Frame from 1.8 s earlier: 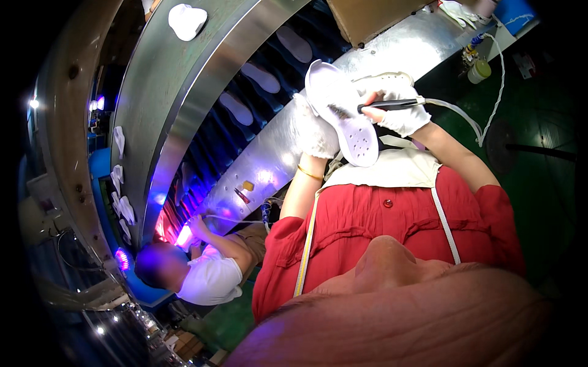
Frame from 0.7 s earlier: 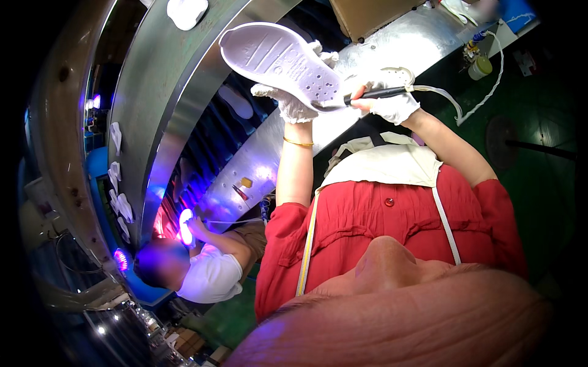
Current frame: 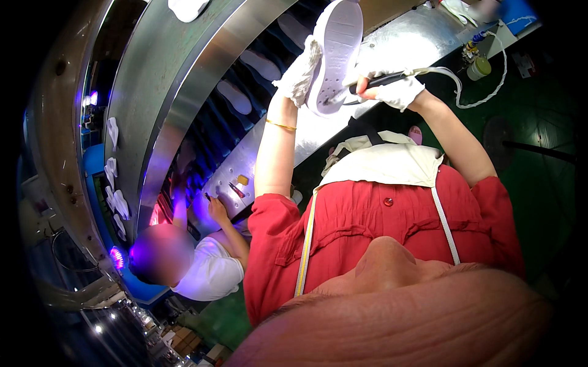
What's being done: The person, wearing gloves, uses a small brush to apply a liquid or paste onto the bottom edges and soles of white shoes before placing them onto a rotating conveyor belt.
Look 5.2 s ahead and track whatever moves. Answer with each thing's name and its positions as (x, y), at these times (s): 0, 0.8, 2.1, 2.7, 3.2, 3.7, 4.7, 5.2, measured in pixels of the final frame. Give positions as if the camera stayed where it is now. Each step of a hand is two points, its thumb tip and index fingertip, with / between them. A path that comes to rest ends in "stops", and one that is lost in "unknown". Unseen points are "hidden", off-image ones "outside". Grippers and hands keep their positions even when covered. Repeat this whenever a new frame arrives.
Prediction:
white shoe sole: (335, 57) (320, 63) (342, 74) (322, 59) (326, 47) (335, 49) (352, 54) (353, 70)
black brush with feed tube: (372, 83) (381, 77) (381, 82) (381, 99) (381, 92) (382, 75) (367, 79) (385, 65)
left hand: (310, 41)/(333, 46) (299, 44)/(320, 45) (306, 68)/(343, 47) (289, 54)/(315, 34) (290, 63)/(320, 37) unknown
right hand: (365, 102)/(361, 95) (371, 91)/(370, 84) (368, 79)/(370, 70) (367, 100)/(368, 93) (365, 95)/(365, 88) (362, 86)/(363, 83) (361, 93)/(357, 88) (380, 82)/(376, 78)

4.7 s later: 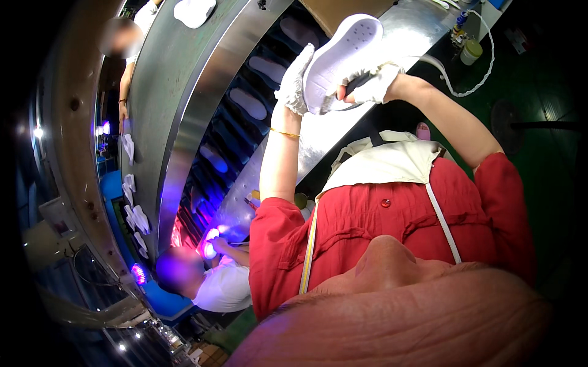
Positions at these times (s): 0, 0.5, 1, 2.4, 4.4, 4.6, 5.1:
white shoe sole: (338, 61) (342, 77) (325, 52) (321, 68) outside stops
white shoe sole: (194, 11) (194, 11) (194, 11) (194, 11) (142, 39) (144, 46) (126, 174)
black brush with feed tube: (354, 85) (372, 68) (373, 54) (370, 54) (403, 60) (395, 59) (373, 55)
left hand: (307, 48)/(330, 51) (330, 52)/(345, 59) (293, 56)/(323, 46) (290, 79)/(323, 57) outside outside (136, 69)/(141, 68)
right hand: (350, 101)/(345, 96) (369, 86)/(364, 83) (358, 67)/(357, 62) (345, 62)/(346, 59) (393, 65)/(393, 57) (387, 65)/(385, 57) (372, 61)/(364, 50)

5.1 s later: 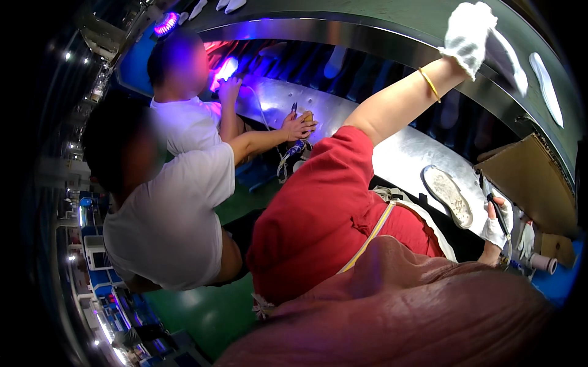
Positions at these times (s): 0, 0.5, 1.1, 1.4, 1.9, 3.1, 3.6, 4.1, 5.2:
white shoe sole: (505, 60) (432, 178) (445, 178) (443, 175) (445, 171) (464, 143) (454, 147) (442, 142) (448, 159)
black brush with feed tube: (494, 206) (489, 200) (479, 185) (468, 197) (462, 206) (469, 195) (470, 190) (470, 188) (465, 195)
left hand: (495, 28)/(491, 28) (435, 125)/(464, 156) (439, 130)/(462, 146) (443, 127)/(463, 145) (435, 144)/(454, 158) (446, 125)/(471, 143) (464, 128)/(467, 136) (452, 122)/(456, 130) (442, 134)/(459, 142)
right hand: (491, 206)/(496, 198) (482, 190)/(487, 192) (471, 176)/(477, 171) (456, 191)/(462, 184) (453, 200)/(457, 197) (452, 200)/(453, 192) (453, 194)/(454, 189) (457, 191)/(459, 188) (458, 187)/(465, 179)

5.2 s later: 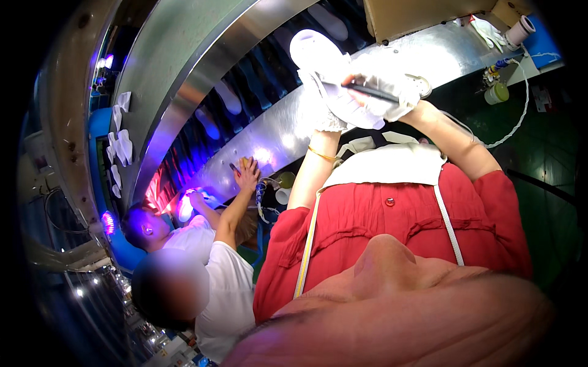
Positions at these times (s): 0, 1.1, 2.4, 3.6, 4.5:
white shoe sole: (333, 80) (312, 62) (298, 53) (335, 82) (325, 56)
black brush with feed tube: (367, 91) (368, 106) (361, 104) (373, 70) (360, 71)
left hand: (299, 77)/(323, 59) (275, 83)/(306, 49) (257, 67)/(303, 40) (324, 51)/(344, 61) (298, 70)/(323, 58)
right hand: (354, 94)/(349, 82) (350, 114)/(346, 105) (343, 112)/(339, 111) (371, 90)/(363, 83) (339, 75)/(337, 70)

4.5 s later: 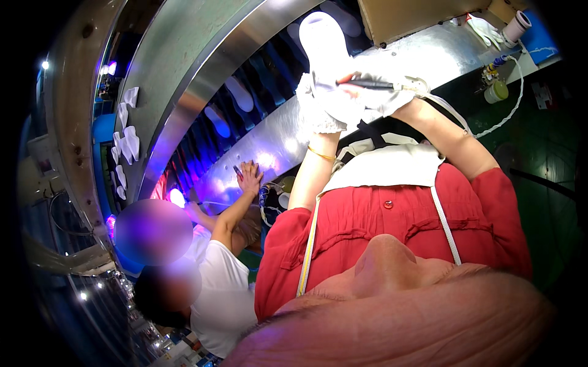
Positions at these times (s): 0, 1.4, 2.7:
white shoe sole: (331, 66) outside hidden
black brush with feed tube: (366, 83) (431, 50) (392, 98)
left hand: (305, 81)/(329, 68) outside (284, 8)/(278, 2)
right hand: (346, 89)/(344, 84) (412, 54)/(409, 42) (324, 210)/(270, 192)

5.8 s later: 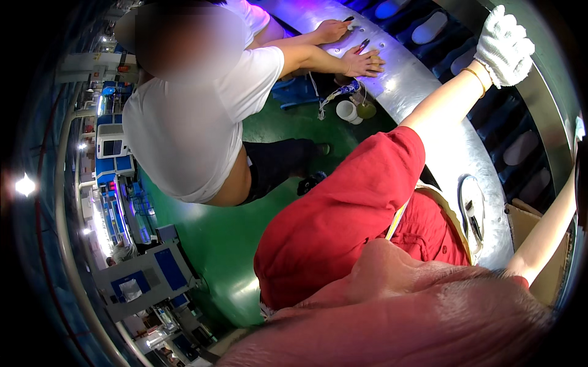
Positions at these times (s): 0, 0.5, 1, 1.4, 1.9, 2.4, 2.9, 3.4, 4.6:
white shoe sole: hidden hidden hidden outside outside hidden hidden hidden (490, 216)
black brush with feed tube: (474, 225) (474, 225) (474, 225) (474, 225) (474, 225) (474, 220) (468, 214) (469, 218) (522, 239)

